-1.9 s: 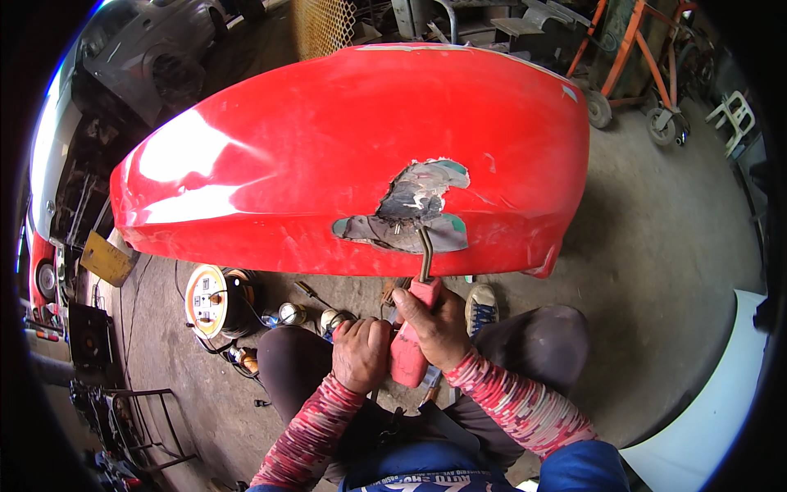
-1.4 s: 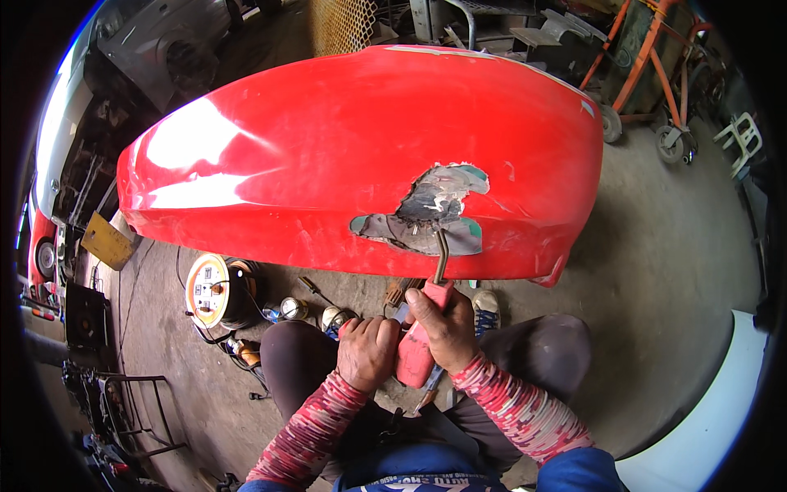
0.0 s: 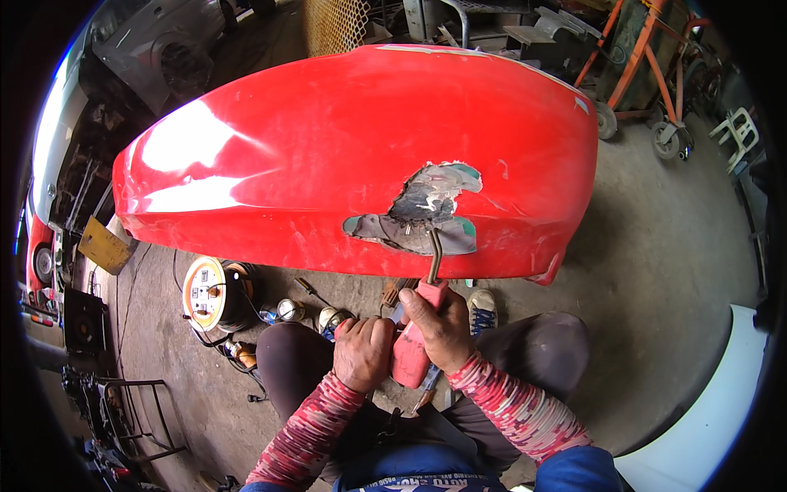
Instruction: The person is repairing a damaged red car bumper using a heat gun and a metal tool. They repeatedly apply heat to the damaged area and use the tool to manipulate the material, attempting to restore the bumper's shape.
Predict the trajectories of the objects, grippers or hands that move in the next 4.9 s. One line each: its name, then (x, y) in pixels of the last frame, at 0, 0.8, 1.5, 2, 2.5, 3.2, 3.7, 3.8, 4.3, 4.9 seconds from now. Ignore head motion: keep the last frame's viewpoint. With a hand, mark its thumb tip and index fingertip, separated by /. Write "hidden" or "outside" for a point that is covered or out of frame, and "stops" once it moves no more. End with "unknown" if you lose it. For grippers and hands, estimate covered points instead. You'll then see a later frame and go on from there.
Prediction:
red hot stapler gun with metal prongs: (413, 339) (413, 339) (413, 338) (413, 339) (413, 338) (413, 338) (415, 345) (410, 352) (371, 367) (365, 362)
left hand: (392, 339)/(387, 332) (393, 339)/(389, 330) (391, 337)/(389, 327) (391, 338)/(388, 327) (391, 337)/(388, 326) (390, 338)/(389, 324) (390, 346)/(393, 331) (384, 352)/(387, 337) (345, 370)/(344, 364) (346, 379)/(343, 365)
right hand: (404, 295)/(412, 306) (404, 295)/(412, 309) (403, 295)/(412, 304) (404, 295)/(409, 307) (403, 296)/(411, 306) (404, 296)/(411, 306) (406, 303)/(412, 313) (403, 314)/(408, 322) (370, 345)/(373, 339) (460, 335)/(461, 342)

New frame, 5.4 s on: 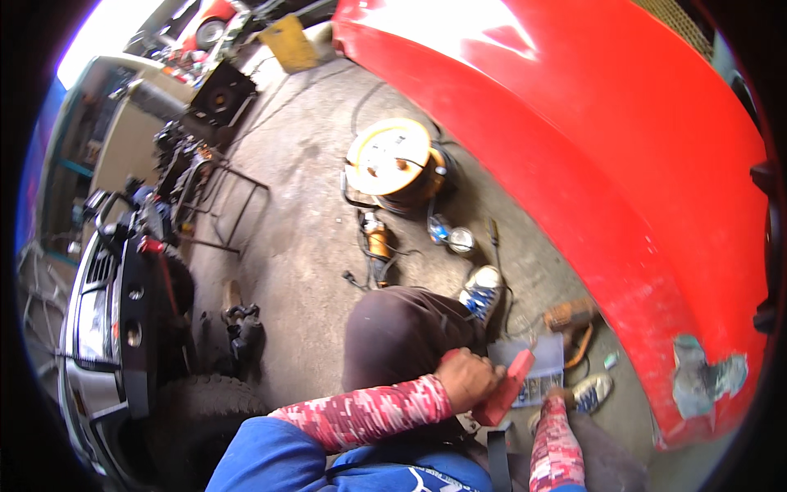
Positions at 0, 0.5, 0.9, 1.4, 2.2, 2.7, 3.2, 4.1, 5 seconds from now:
red hot stapler gun with metal prongs: (504, 389) (506, 386) (505, 385) (510, 385) (521, 385) (542, 407) (546, 389) (540, 343) (530, 334)
small metal staple: hidden hidden hidden hidden hidden hidden (592, 445) (540, 384) (532, 382)
left hand: (482, 387)/(491, 373) (484, 382)/(494, 369) (486, 378)/(497, 367) (492, 377)/(498, 368) (499, 383)/(507, 369) (519, 400)/(526, 387) (522, 406)/(530, 381) (535, 386)/(537, 369) (531, 375)/(534, 358)
right hand: (541, 398)/(545, 400) (538, 389)/(544, 389) (531, 384)/(539, 383) (530, 388)/(541, 388) (557, 372)/(556, 376) (616, 422)/(614, 421) (598, 448)/(601, 440) (543, 387)/(542, 378) (531, 392)/(537, 377)

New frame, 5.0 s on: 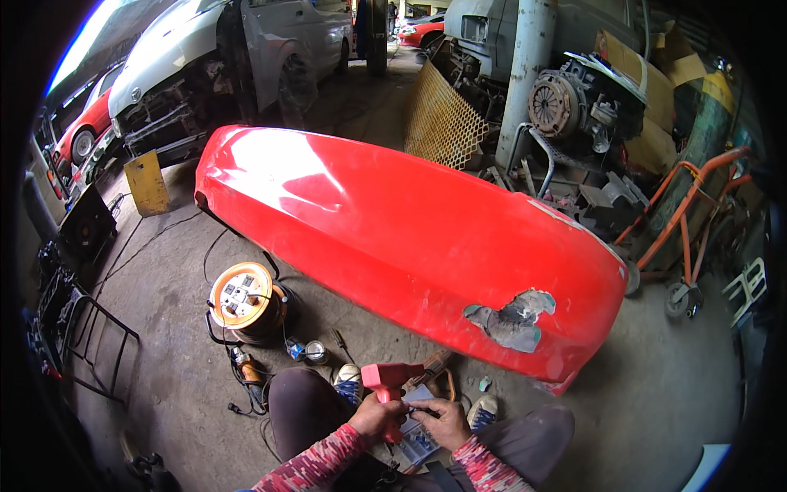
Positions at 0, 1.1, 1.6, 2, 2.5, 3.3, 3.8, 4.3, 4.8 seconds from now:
red hot stapler gun with metal prongs: (389, 380) (393, 382) (393, 378) (394, 378) (394, 377) (395, 376) (393, 376) (398, 378) (409, 442)
small metal staple: (409, 408) (411, 411) (409, 409) (410, 411) (410, 411) (411, 409) (410, 406) (417, 410) (459, 412)
left hand: (407, 405)/(402, 396) (410, 412)/(404, 396) (407, 408)/(405, 399) (407, 409)/(406, 401) (407, 409)/(405, 400) (409, 408)/(407, 400) (409, 407)/(405, 400) (410, 409)/(406, 397) (404, 483)/(416, 451)
right hand: (413, 415)/(411, 404) (415, 416)/(412, 411) (412, 418)/(411, 414) (411, 420)/(411, 417) (410, 419)/(411, 416) (411, 418)/(413, 414) (413, 411)/(412, 407) (423, 409)/(419, 410) (509, 425)/(504, 427)

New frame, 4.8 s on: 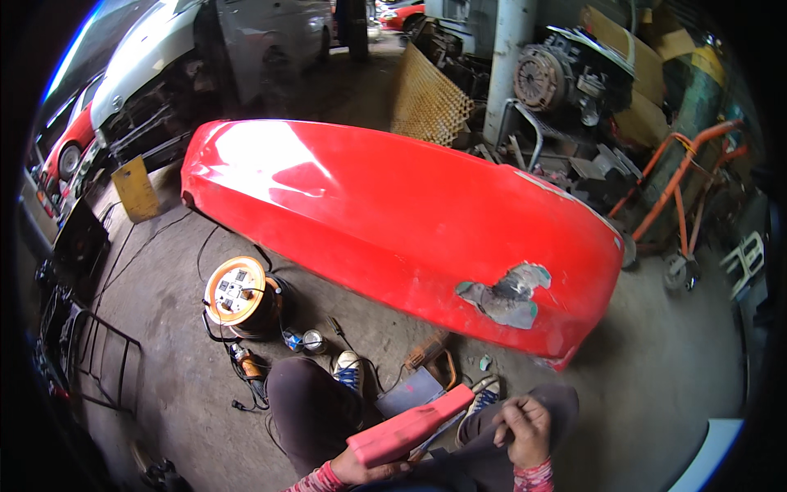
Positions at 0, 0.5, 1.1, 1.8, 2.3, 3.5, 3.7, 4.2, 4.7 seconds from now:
red hot stapler gun with metal prongs: (409, 427) (388, 432) (431, 412) (435, 408) (435, 406) (418, 449) (418, 446) (418, 443) (399, 447)
small metal staple: (458, 393) (521, 388) hidden hidden hidden (545, 397) (554, 380) (556, 376) (549, 377)
left hand: (407, 470)/(417, 436) (399, 456)/(399, 425) (449, 443)/(452, 401) (443, 448)/(452, 412) (445, 449)/(449, 410) (421, 476)/(431, 447) (420, 475)/(431, 447) (421, 473)/(429, 445) (415, 462)/(406, 439)
right hand: (510, 405)/(505, 408) (531, 386)/(525, 386) (454, 443)/(455, 437) (449, 453)/(450, 440) (461, 445)/(462, 434) (577, 387)/(564, 373) (573, 385)/(559, 371) (570, 382)/(556, 371) (557, 384)/(544, 369)

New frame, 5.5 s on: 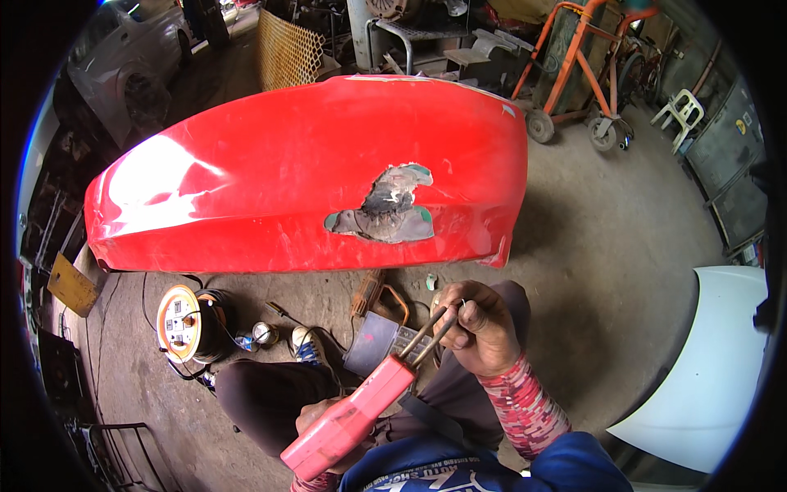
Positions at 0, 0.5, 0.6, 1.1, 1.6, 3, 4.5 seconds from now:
red hot stapler gun with metal prongs: (350, 418) (349, 419) (349, 418) (344, 413) (344, 412) (355, 415) (369, 401)
small metal staple: (459, 303) (457, 302) (457, 303) (450, 304) (445, 307) hidden (423, 280)
left hand: (378, 427)/(360, 410) (371, 422)/(351, 404) (372, 424)/(352, 403) (353, 423)/(351, 414) (370, 433)/(356, 416) (365, 439)/(351, 400) (384, 416)/(369, 398)
right hand: (472, 310)/(449, 294) (472, 304)/(450, 305) (470, 305)/(448, 304) (458, 308)/(441, 295) (455, 311)/(439, 297) (480, 339)/(466, 325) (437, 278)/(419, 277)

